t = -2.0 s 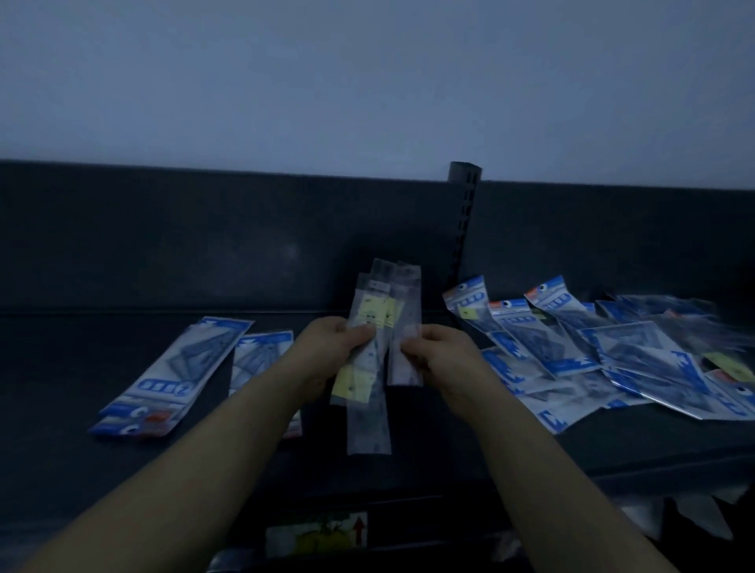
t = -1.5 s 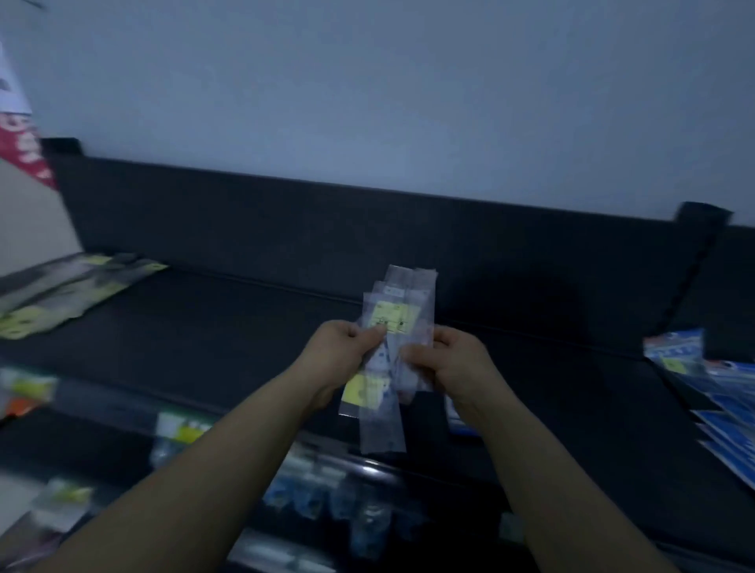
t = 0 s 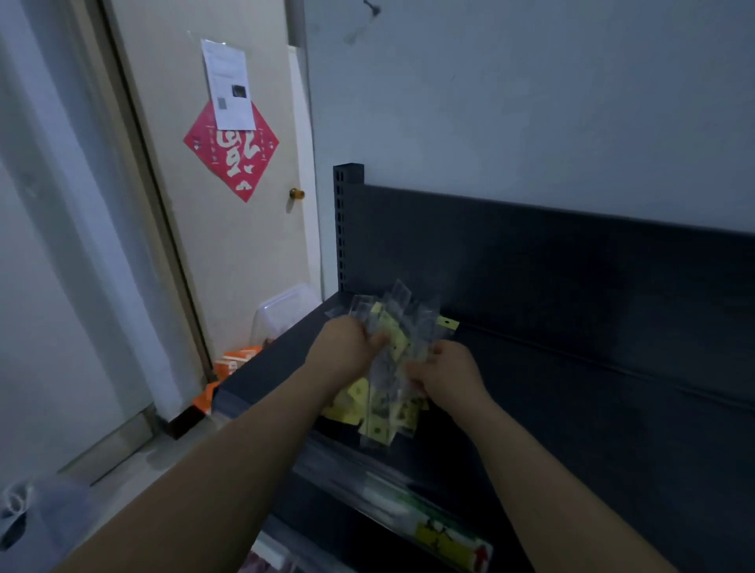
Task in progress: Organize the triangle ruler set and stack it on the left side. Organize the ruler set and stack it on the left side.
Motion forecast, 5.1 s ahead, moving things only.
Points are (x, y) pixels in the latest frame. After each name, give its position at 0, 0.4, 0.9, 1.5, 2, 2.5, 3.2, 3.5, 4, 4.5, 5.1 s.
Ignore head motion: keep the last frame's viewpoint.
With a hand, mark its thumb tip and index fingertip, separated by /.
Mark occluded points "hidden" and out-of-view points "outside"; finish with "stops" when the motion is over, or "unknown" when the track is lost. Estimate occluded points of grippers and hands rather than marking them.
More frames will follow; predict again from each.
clear ruler in a plastic sleeve: (413, 354) (412, 374) hidden hidden hidden hidden hidden hidden hidden hidden hidden
left hand: (385, 330)/(357, 352) (387, 337)/(375, 337) (556, 401)/(543, 380) outside outside outside outside outside outside outside outside
right hand: (405, 366)/(411, 373) (424, 366)/(444, 363) (600, 434)/(635, 398) outside unknown

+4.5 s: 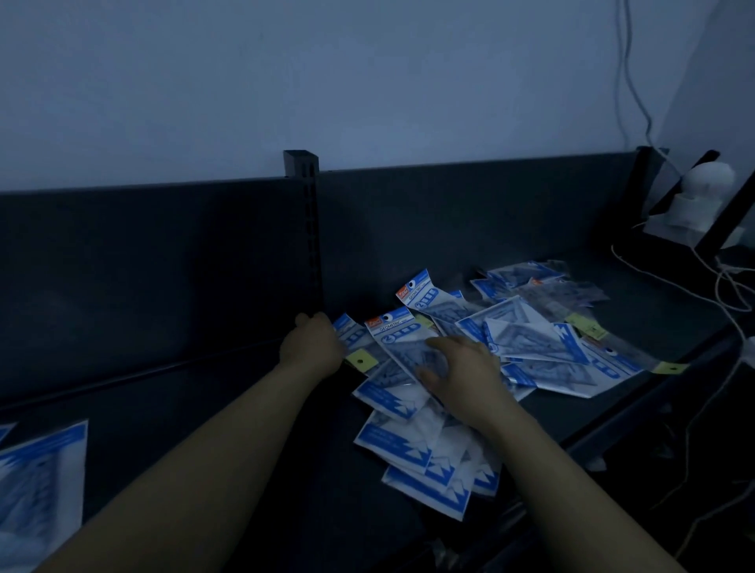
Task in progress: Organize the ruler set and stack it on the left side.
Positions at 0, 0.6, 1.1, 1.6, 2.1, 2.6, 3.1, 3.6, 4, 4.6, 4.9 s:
bunch of blue triangle ruler packs: (407, 360) (408, 379) (372, 395) (338, 400) (194, 402) (57, 469) stops
stack of blue triangle ruler packs: (439, 463) (439, 463) (439, 463) (439, 463) (439, 463) (439, 463) (439, 463) (439, 463) (446, 428) (444, 430) (453, 427)
left hand: (342, 339)/(325, 330) (301, 372)/(303, 382) (349, 409)/(339, 392) (293, 419)/(304, 398) (101, 437)/(105, 417) outside (68, 413)/(87, 373) (406, 424)/(394, 405) (430, 413)/(414, 402) (445, 399)/(412, 382) (472, 454)/(447, 422)
right hand: (416, 364)/(424, 332) (436, 375)/(442, 381) (399, 400)/(393, 383) (378, 426)/(395, 395) (183, 426)/(183, 408) (53, 473)/(73, 466) (188, 436)/(226, 384) (486, 435)/(487, 410) (484, 431)/(484, 413) (499, 421)/(509, 404) (484, 430)/(498, 402)

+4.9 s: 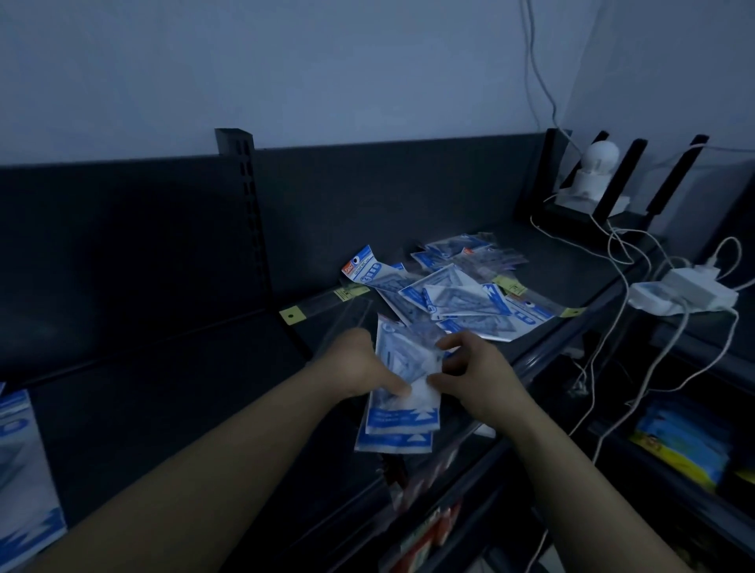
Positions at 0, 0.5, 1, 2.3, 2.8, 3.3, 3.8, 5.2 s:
stack of blue triangle ruler packs: (402, 384) (367, 360) (196, 373) outside stops
bunch of clear rulers with yellow labels: (322, 302) (322, 302) (322, 302) (322, 302) (340, 306) (349, 333) (351, 345) (335, 316)
left hand: (416, 396)/(394, 374) (361, 376)/(347, 350) (59, 426)/(52, 393) (298, 342)/(285, 318) (360, 320)/(328, 293) (366, 332)/(338, 329) (369, 324)/(360, 346) (350, 322)/(342, 316)
right hand: (425, 376)/(436, 351) (396, 361)/(406, 345) (158, 404)/(152, 405) (362, 351)/(369, 331) (453, 318)/(453, 319) (461, 317)/(458, 307) (443, 336)/(433, 319) (451, 316)/(452, 296)

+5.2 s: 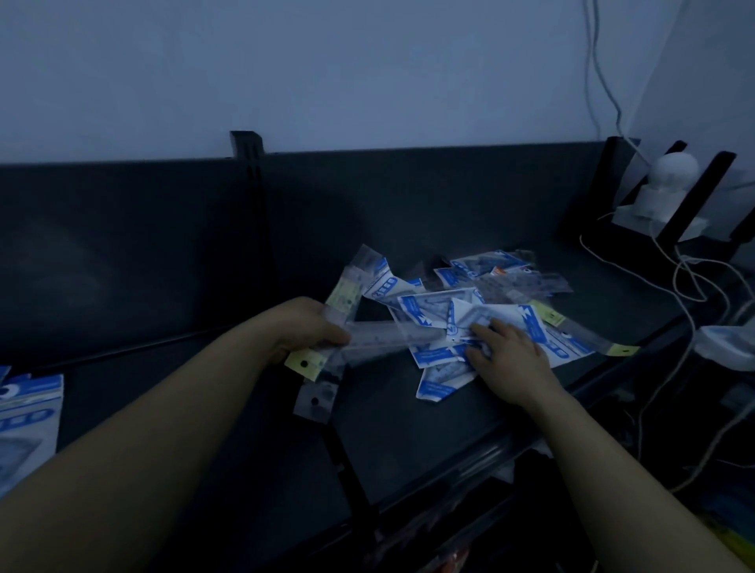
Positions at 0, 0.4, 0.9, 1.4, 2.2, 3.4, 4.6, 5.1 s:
bunch of clear rulers with yellow labels: (336, 333) (336, 341) (338, 320) (407, 303) (422, 294) (144, 373) hidden hidden
bunch of clear rulers with yellow labels: (574, 330) (574, 330) (574, 330) (533, 306) (539, 281) (186, 372) hidden hidden
left hand: (350, 342)/(345, 333) (351, 354)/(346, 340) (350, 331)/(349, 319) (430, 314)/(428, 307) (447, 298)/(442, 292) (42, 431)/(47, 423) unknown
right hand: (466, 345)/(471, 321) (466, 345)/(471, 322) (448, 346)/(445, 330) (541, 320)/(542, 319) (540, 293)/(548, 302) (140, 407)/(131, 395) unknown

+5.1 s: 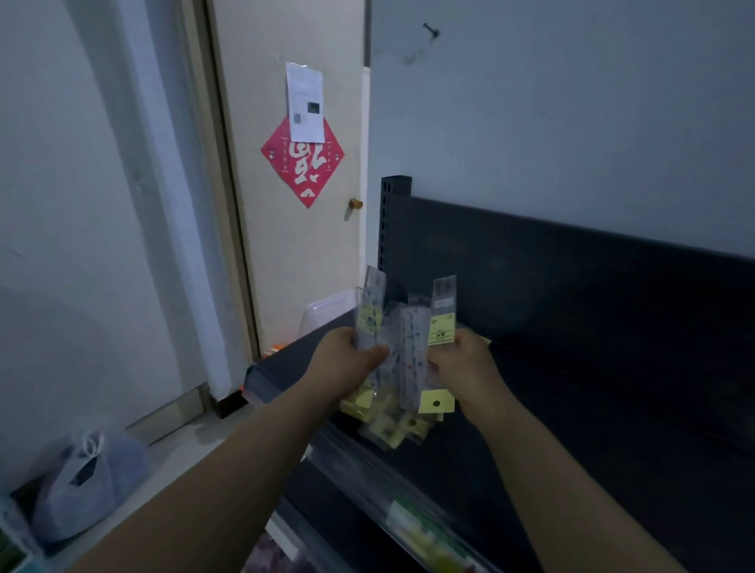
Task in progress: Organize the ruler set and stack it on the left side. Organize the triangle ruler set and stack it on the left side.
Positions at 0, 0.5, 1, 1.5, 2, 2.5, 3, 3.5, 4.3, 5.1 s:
bunch of clear rulers with yellow labels: (372, 343) (396, 352) (402, 383) (412, 369) stops
bunch of clear rulers with yellow labels: (434, 346) (434, 349) (422, 361) (433, 370) stops
left hand: (386, 345)/(380, 349) (388, 336)/(375, 339) (391, 331)/(371, 327) (461, 395)/(467, 371) outside unknown
right hand: (430, 354)/(421, 345) (435, 344)/(443, 325) (417, 348)/(426, 356) (494, 418)/(528, 391) outside unknown

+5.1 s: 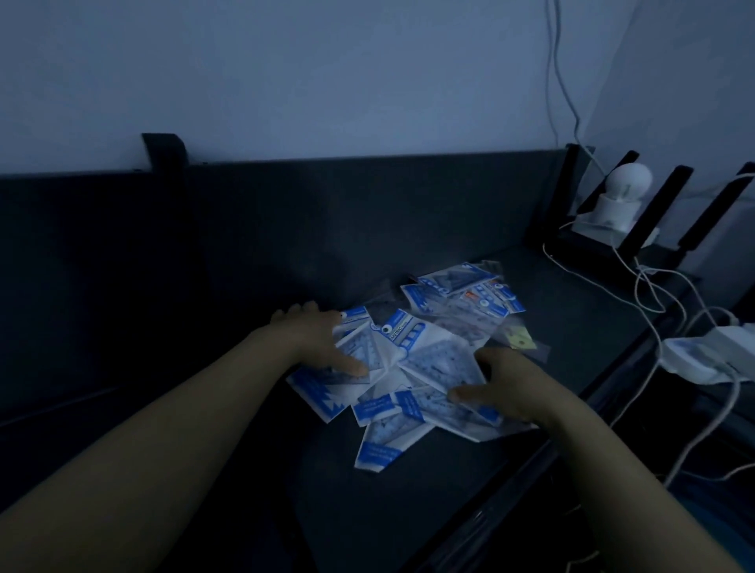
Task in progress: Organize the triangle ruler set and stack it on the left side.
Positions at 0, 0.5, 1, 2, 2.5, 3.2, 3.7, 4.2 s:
bunch of blue triangle ruler packs: (342, 366) (309, 372) (352, 357) (355, 385) (342, 380) outside hidden outside
bunch of blue triangle ruler packs: (448, 372) (450, 364) (456, 390) (459, 393) (460, 344) (178, 459) outside outside
left hand: (369, 371)/(343, 319) (322, 379)/(309, 358) (356, 370)/(344, 335) (364, 373)/(333, 366) (350, 367)/(327, 367) outside unknown
right hand: (446, 393)/(478, 386) (475, 363)/(490, 394) (448, 399)/(458, 350) (452, 412)/(441, 369) (443, 324)/(436, 322) (147, 420)/(149, 397) outside outside

